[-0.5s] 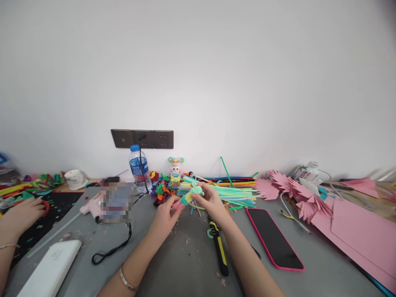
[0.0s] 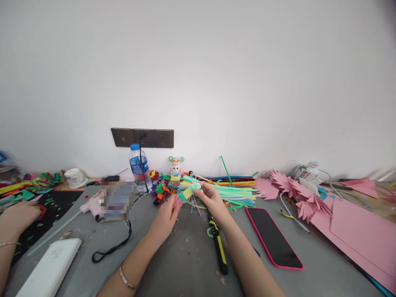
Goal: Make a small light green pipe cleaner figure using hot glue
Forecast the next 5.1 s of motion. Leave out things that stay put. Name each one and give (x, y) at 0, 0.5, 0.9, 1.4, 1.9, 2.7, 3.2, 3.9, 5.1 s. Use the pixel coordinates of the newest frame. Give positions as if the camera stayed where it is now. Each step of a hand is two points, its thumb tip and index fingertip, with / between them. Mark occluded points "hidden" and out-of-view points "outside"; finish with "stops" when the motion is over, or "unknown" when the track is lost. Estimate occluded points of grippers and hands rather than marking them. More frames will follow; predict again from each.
light green and yellow pipe cleaner figure: (189, 191) (190, 194) (190, 194) (187, 189) (173, 181) (176, 183) (177, 183) (179, 184) (189, 191)
left hand: (181, 203)/(182, 201) (181, 204)/(182, 201) (180, 204)/(182, 200) (178, 201)/(179, 200) (173, 195)/(173, 198) (175, 197)/(174, 195) (175, 198)/(175, 196) (176, 199)/(177, 200) (181, 202)/(182, 200)
right hand: (195, 190)/(194, 190) (194, 191)/(196, 195) (193, 192)/(196, 195) (195, 192)/(192, 182) (197, 188)/(196, 197) (193, 190)/(193, 198) (193, 190)/(192, 196) (195, 187)/(191, 194) (192, 191)/(188, 187)

